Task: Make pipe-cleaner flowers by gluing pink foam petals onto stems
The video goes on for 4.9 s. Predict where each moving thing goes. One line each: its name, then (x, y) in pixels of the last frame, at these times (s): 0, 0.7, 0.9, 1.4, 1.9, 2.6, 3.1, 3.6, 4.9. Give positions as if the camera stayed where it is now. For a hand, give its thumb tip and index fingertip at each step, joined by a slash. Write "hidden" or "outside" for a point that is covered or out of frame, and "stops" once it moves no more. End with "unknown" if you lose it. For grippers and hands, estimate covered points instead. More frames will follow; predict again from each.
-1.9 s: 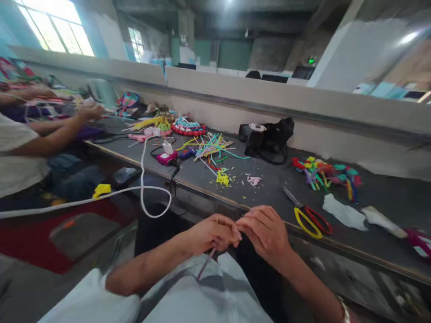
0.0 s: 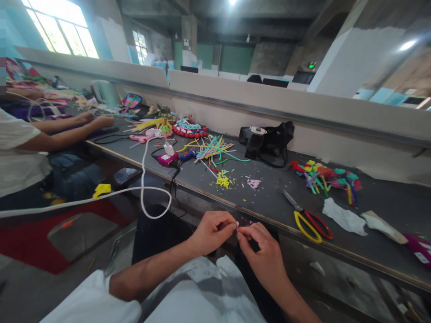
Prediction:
left hand: (238, 226)/(237, 232) (238, 235)/(239, 239) (236, 233)/(239, 238) (236, 232)/(239, 234) (234, 223)/(236, 225) (235, 235)/(239, 239) (236, 229)/(239, 231) (240, 225)/(240, 229) (235, 234)/(238, 238)
right hand: (241, 233)/(237, 238) (243, 225)/(240, 231) (244, 225)/(241, 230) (241, 225)/(238, 230) (240, 233)/(235, 235) (240, 225)/(239, 232) (238, 230)/(239, 239) (241, 229)/(243, 242) (243, 222)/(242, 230)

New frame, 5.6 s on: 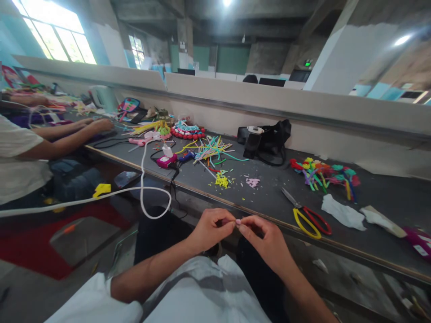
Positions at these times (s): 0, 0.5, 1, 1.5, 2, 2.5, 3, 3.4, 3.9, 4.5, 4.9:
pink pipe cleaner with rolled tip: (238, 222) (237, 233) (239, 238) (241, 238) (245, 241) (246, 230) (205, 216) (209, 212) (241, 242) (204, 216) (215, 250)
left hand: (233, 223)/(236, 227) (232, 233)/(236, 239) (232, 240)/(234, 243) (242, 246)/(240, 244) (246, 244)/(241, 250) (243, 232)/(244, 233) (240, 244)/(245, 239) (240, 247)/(239, 245) (239, 251)/(237, 244) (241, 243)/(238, 244) (243, 236)/(241, 236)
right hand: (240, 226)/(238, 227) (240, 229)/(238, 235) (243, 237)/(245, 243) (245, 238)/(250, 246) (248, 242)/(250, 249) (248, 234)/(250, 240) (245, 240)/(250, 245) (245, 243)/(252, 249) (246, 246)/(249, 253) (247, 240)/(251, 248) (249, 238)/(251, 247)

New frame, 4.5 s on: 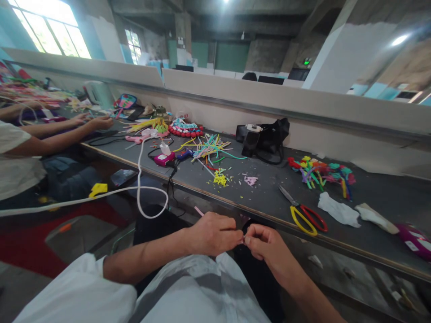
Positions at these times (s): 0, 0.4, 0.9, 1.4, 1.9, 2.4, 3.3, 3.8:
pink pipe cleaner with rolled tip: (202, 214) (214, 248) (200, 221) (201, 219) (241, 241) (201, 222) (240, 243) (245, 221)
left hand: (239, 242)/(236, 242) (241, 234)/(239, 235) (242, 231)/(245, 227) (241, 235)/(244, 233) (245, 246)/(239, 244) (240, 244)/(242, 244) (243, 246)/(237, 248) (247, 223)/(246, 226)
right hand: (245, 239)/(249, 246) (247, 236)/(249, 245) (248, 230)/(253, 240) (247, 233)/(254, 243) (248, 243)/(249, 251) (245, 242)/(251, 249) (247, 247)/(248, 255) (248, 221)/(253, 228)

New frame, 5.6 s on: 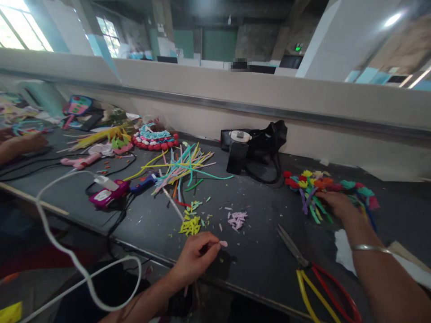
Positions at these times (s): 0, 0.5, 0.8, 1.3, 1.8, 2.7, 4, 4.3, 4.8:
pink pipe cleaner with rolled tip: (221, 244) (221, 243) (219, 240) (236, 283) outside outside outside outside (210, 311)
purple-stemmed cream flower sprig: hidden hidden hidden (276, 302) outside outside outside outside outside
left hand: (220, 244)/(222, 249) (221, 244)/(223, 247) (219, 241)/(221, 242) (265, 304)/(254, 269) (249, 282)/(245, 283) (232, 268)/(247, 281) (239, 281)/(250, 282) (240, 291)/(251, 283) (243, 282)/(251, 272)

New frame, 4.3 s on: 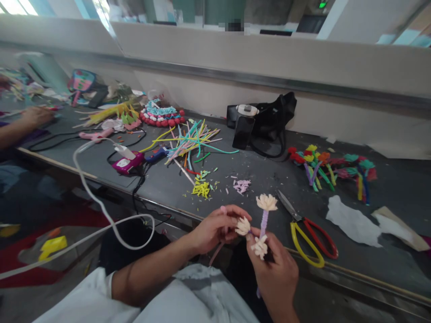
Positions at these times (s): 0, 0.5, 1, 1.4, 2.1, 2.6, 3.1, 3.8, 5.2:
pink pipe cleaner with rolled tip: (220, 245) (218, 235) (221, 241) (221, 243) (221, 221) (212, 232) (207, 255) (210, 243) (201, 261)
purple-stemmed cream flower sprig: (261, 234) (250, 239) (245, 239) (241, 237) (248, 231) (248, 234) (246, 235) (246, 228) (331, 186)
left hand: (241, 223)/(250, 220) (244, 216)/(250, 214) (244, 217)/(242, 219) (244, 216)/(238, 219) (251, 235)/(245, 230) (249, 246)/(252, 231) (224, 240)/(238, 227) (211, 210)/(224, 210) (226, 238)/(236, 234)
right hand: (250, 238)/(249, 235) (236, 245)/(236, 250) (236, 242)/(238, 254) (244, 239)/(242, 228) (251, 235)/(250, 222) (252, 246)/(250, 236) (264, 249)/(269, 220) (251, 234)/(246, 226) unknown

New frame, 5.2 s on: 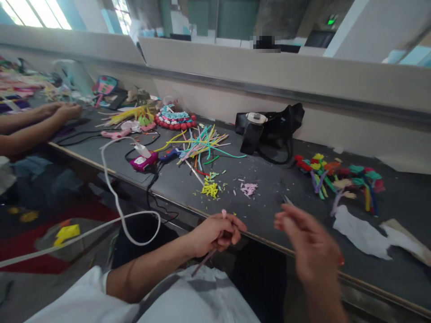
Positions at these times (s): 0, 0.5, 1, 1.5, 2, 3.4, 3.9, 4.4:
pink pipe cleaner with rolled tip: (211, 252) (236, 241) (241, 256) (208, 213) (232, 179) (218, 188) (210, 190) (216, 199)
long pink pipe cleaner: hidden hidden hidden hidden hidden (188, 153) (201, 116) (312, 178)
left hand: (236, 233)/(244, 230) (244, 245)/(242, 247) (246, 259)/(240, 264) (236, 188)/(233, 196) (232, 177)/(230, 187) (222, 174)/(219, 182) (218, 166)/(222, 170) (233, 175)/(234, 178)

